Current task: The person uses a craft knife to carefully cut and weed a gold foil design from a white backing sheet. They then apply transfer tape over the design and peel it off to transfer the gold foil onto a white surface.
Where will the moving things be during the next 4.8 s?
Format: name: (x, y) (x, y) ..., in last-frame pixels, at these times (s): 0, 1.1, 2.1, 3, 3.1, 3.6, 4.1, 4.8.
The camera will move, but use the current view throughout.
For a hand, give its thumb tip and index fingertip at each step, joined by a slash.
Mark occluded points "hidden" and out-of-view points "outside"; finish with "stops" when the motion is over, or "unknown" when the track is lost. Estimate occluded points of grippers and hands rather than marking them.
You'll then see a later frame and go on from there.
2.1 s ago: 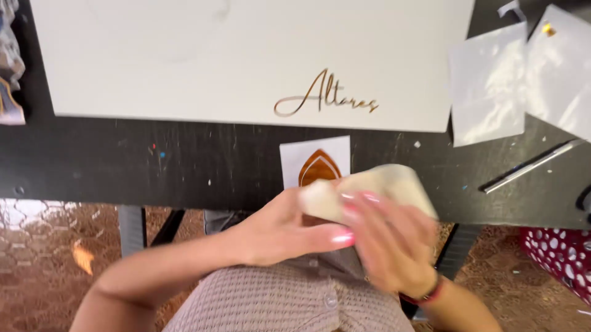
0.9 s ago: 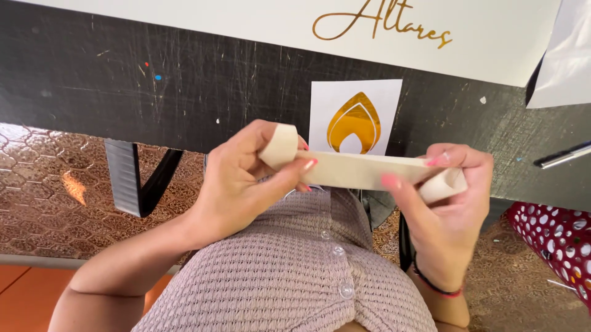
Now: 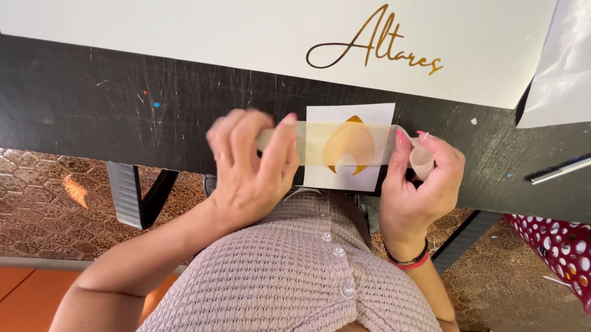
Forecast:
beige transfer tape strip: (344, 144) (335, 135) (349, 146) (350, 147) (350, 147) (372, 153) (362, 153) (357, 160)
gold foil flame decal: (349, 144) (349, 144) (349, 144) (349, 144) (349, 144) (349, 144) (349, 144) (339, 157)
left hand: (292, 138)/(289, 131) (353, 184)/(383, 153) (344, 207)/(371, 149) (340, 213)/(367, 150) (327, 213)/(350, 152) (349, 157)/(364, 143) (347, 169)/(374, 108) (357, 150)/(362, 96)
right hand: (404, 135)/(424, 141) (403, 138)/(416, 148) (403, 139)/(416, 149) (403, 139)/(416, 148) (403, 139)/(417, 149) (389, 147)/(427, 149) (388, 150)/(431, 139) (385, 173)/(415, 146)

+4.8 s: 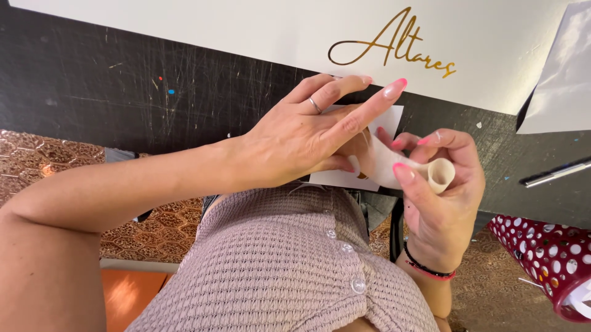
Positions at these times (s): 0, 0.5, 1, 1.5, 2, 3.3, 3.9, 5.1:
beige transfer tape strip: (373, 157) (361, 179) (501, 75) (513, 56) (515, 46) (507, 49) (505, 48) (504, 44)
gold foil flame decal: (358, 152) (348, 168) (531, 90) (554, 62) (564, 43) (560, 34) stops
left hand: (369, 147)/(387, 94) (329, 165)/(347, 126) (443, 65)/(388, 71) (456, 23)/(398, 40) (455, 11)/(408, 28) (439, 14)/(394, 24) stops
right hand: (401, 170)/(430, 145) (399, 212)/(428, 192) outside outside outside outside outside outside

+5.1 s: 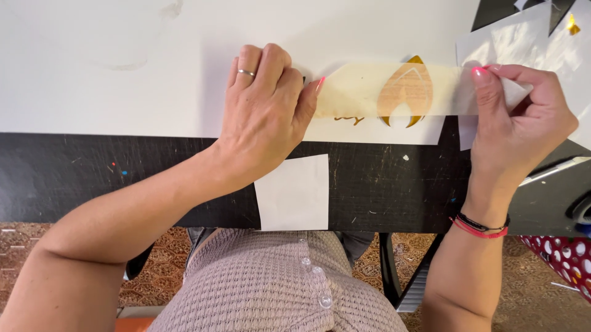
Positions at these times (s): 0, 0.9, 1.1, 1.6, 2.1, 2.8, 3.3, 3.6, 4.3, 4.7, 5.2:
beige transfer tape strip: (395, 90) (388, 90) (388, 94) (391, 90) (391, 95) (398, 91) (397, 90) (406, 90) (389, 108) (392, 105) (395, 107)
gold foil flame decal: (405, 92) (402, 92) (401, 96) (402, 93) (404, 97) (407, 93) (407, 92) (416, 92) (401, 110) stops
left hand: (318, 80)/(287, 92) (318, 83)/(286, 96) (310, 89)/(285, 105) (312, 81)/(286, 102) (320, 86)/(289, 96) (319, 80)/(287, 91) (319, 79)/(286, 92) (320, 81)/(289, 97) (312, 95)/(290, 110) (309, 90)/(287, 108) (310, 95)/(287, 109)
right hand: (482, 62)/(495, 72) (481, 71)/(493, 80) (469, 76)/(487, 84) (469, 73)/(488, 76) (486, 74)/(497, 79) (484, 67)/(494, 76) (485, 66)/(496, 75) (504, 64)/(512, 72) (483, 85)/(492, 83) (482, 79)/(490, 83) (489, 82)/(498, 84)

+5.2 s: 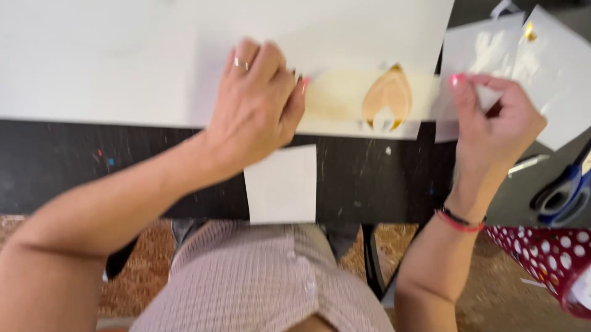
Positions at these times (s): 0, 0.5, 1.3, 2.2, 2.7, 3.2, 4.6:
left hand: (301, 82)/(280, 95) (306, 81)/(282, 91) (305, 79)/(282, 92) (306, 89)/(256, 87) (301, 94)/(251, 91) (299, 95)/(252, 88) (300, 95)/(251, 84)
right hand: (459, 75)/(468, 78) (455, 73)/(466, 82) (453, 74)/(464, 84) (455, 72)/(471, 79) (449, 72)/(467, 80) stops

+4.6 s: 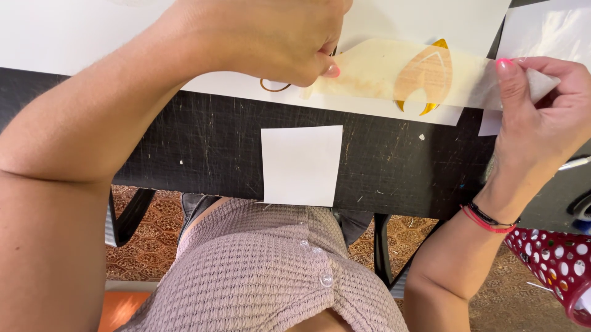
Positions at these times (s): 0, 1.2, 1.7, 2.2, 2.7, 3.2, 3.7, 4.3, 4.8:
left hand: (331, 69)/(278, 51) (336, 70)/(282, 49) (336, 73)/(283, 51) (337, 71)/(282, 47) (337, 69)/(275, 48) (336, 68)/(275, 45) (336, 68)/(273, 44) (328, 66)/(273, 49) (314, 61)/(271, 48)
right hand: (502, 53)/(522, 67) (506, 52)/(523, 65) (503, 51)/(523, 66) (503, 51)/(521, 68) (499, 51)/(519, 68) (500, 51)/(518, 67) (508, 93)/outside (422, 125)/(436, 47) (419, 100)/(417, 26)

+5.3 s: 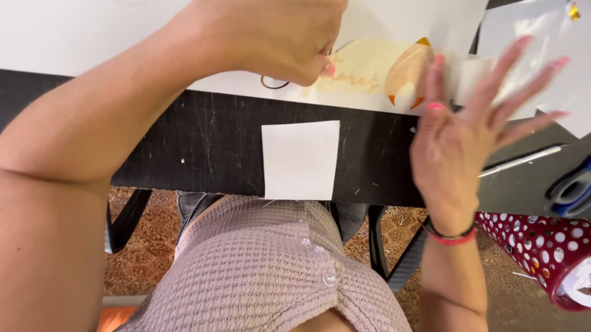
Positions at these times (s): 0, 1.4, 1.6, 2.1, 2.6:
beige transfer tape strip: (402, 70) (416, 105) (431, 117) (504, 131) outside
left hand: (328, 68)/(277, 45) (371, 126)/(424, 34) (369, 126)/(422, 33) (342, 1)/outside (98, 22)/outside
right hand: (427, 110)/(438, 43) (416, 145)/(411, 162) (433, 176)/(431, 182) unknown

